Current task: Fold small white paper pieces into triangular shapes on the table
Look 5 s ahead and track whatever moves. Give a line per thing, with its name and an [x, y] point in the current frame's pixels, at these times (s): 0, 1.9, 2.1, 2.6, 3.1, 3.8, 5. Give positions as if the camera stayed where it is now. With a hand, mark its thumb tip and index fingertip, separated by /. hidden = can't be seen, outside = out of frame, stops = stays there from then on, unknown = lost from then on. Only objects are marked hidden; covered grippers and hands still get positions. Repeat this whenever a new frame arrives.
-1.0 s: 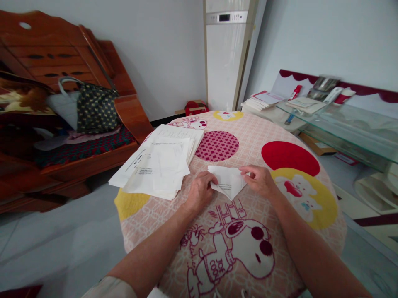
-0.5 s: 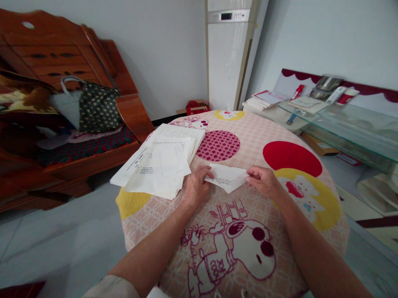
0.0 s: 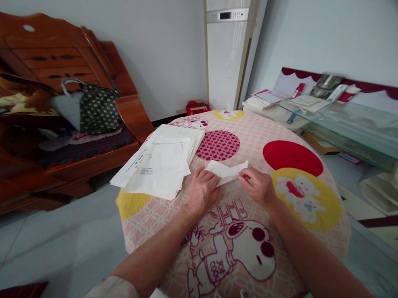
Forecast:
small folded white paper: [228, 173] [226, 180] [227, 181] [230, 177] [227, 181] [230, 181] [226, 180]
left hand: [220, 184]/[221, 183] [215, 195]/[217, 184] [216, 197]/[218, 186] [215, 194]/[217, 176] [214, 193]/[212, 174] [218, 194]/[232, 191] [216, 203]/[219, 204]
right hand: [240, 175]/[238, 177] [241, 177]/[240, 163] [243, 177]/[240, 164] [245, 174]/[245, 161] [243, 176]/[240, 165] [242, 177]/[238, 167] [230, 195]/[228, 195]

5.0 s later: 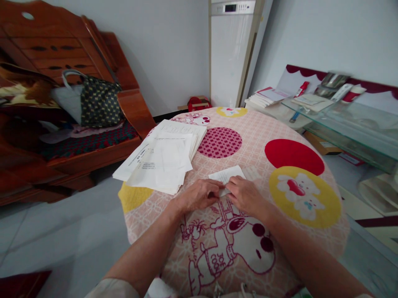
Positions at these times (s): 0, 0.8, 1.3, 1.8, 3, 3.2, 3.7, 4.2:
left hand: [217, 199]/[220, 200] [217, 189]/[228, 186] [219, 200]/[226, 198] [222, 197]/[222, 200] [213, 181]/[213, 172] stops
right hand: [231, 191]/[229, 192] [230, 192]/[229, 195] [234, 198]/[234, 201] [233, 199]/[233, 206] [233, 187]/[228, 183] [233, 187]/[228, 184] [233, 186]/[229, 188] [233, 184]/[229, 182]

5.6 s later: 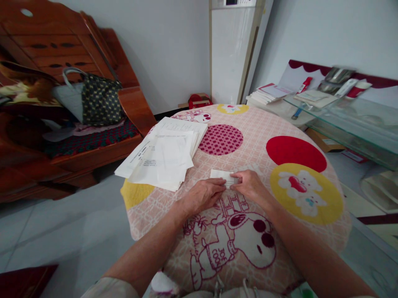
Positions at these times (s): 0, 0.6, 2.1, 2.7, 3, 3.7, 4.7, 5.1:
small folded white paper: [224, 177] [225, 178] [228, 184] [235, 177] [228, 162] [227, 164] [231, 166] [231, 172]
left hand: [221, 193]/[227, 193] [213, 183]/[216, 181] [225, 175]/[222, 180] [215, 169]/[215, 172] [218, 156]/[218, 154] [220, 163]/[218, 152] [225, 172]/[230, 170] [222, 179]/[227, 182]
right hand: [232, 186]/[230, 176] [232, 186]/[229, 176] [236, 172]/[237, 177] [243, 168]/[245, 173] [242, 168]/[236, 167] [244, 166]/[241, 158] [237, 173]/[236, 181] [238, 173]/[235, 170]

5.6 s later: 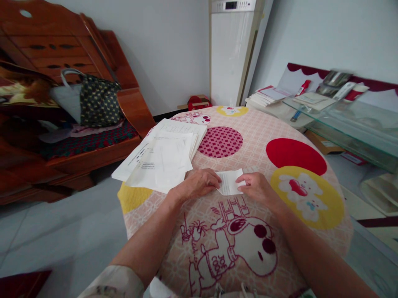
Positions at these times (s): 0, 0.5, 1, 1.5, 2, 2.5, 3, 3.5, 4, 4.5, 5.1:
left hand: [217, 187]/[221, 191] [222, 184]/[221, 187] [224, 179]/[222, 180] [223, 179]/[222, 181] [223, 180]/[222, 181] [223, 180]/[222, 181] [222, 179]/[221, 180] [222, 179]/[221, 180] [220, 181]/[223, 167] [216, 176]/[224, 175] [220, 181]/[226, 182]
right hand: [242, 187]/[236, 183] [235, 195]/[230, 199] [237, 197]/[234, 203] [239, 197]/[236, 203] [238, 197]/[241, 206] [237, 198]/[233, 202] [237, 198]/[234, 203] [234, 198]/[230, 202] [233, 198]/[231, 202] [233, 198]/[232, 203] [230, 193]/[230, 198]

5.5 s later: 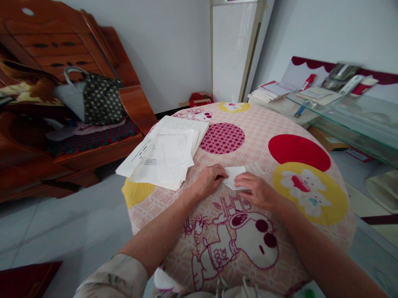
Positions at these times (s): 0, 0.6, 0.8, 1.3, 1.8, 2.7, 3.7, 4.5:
left hand: [222, 177]/[228, 179] [225, 186]/[232, 188] [224, 190]/[231, 193] [223, 193]/[229, 198] [223, 192]/[230, 194] [224, 196]/[231, 198] [223, 190]/[233, 193] [224, 196]/[232, 196]
right hand: [240, 191]/[235, 192] [248, 184]/[240, 187] [244, 188]/[241, 192] [235, 176]/[235, 184] [233, 176]/[233, 183] [236, 175]/[237, 181] stops

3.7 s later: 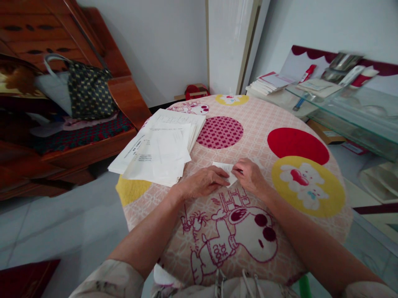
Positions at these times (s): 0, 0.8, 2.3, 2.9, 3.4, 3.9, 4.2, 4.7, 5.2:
left hand: [221, 186]/[231, 188] [222, 191]/[230, 192] [226, 195]/[230, 191] [226, 194]/[230, 191] [221, 187]/[223, 191] [211, 169]/[212, 170] [223, 185]/[230, 183] [224, 188]/[233, 184] [224, 188]/[232, 184]
right hand: [234, 170]/[235, 176] [235, 170]/[236, 176] [238, 181]/[235, 180] [242, 173]/[239, 174] [234, 182]/[231, 177] [234, 180]/[232, 175] [235, 178]/[232, 174] [234, 172]/[231, 166] [237, 169]/[232, 168]

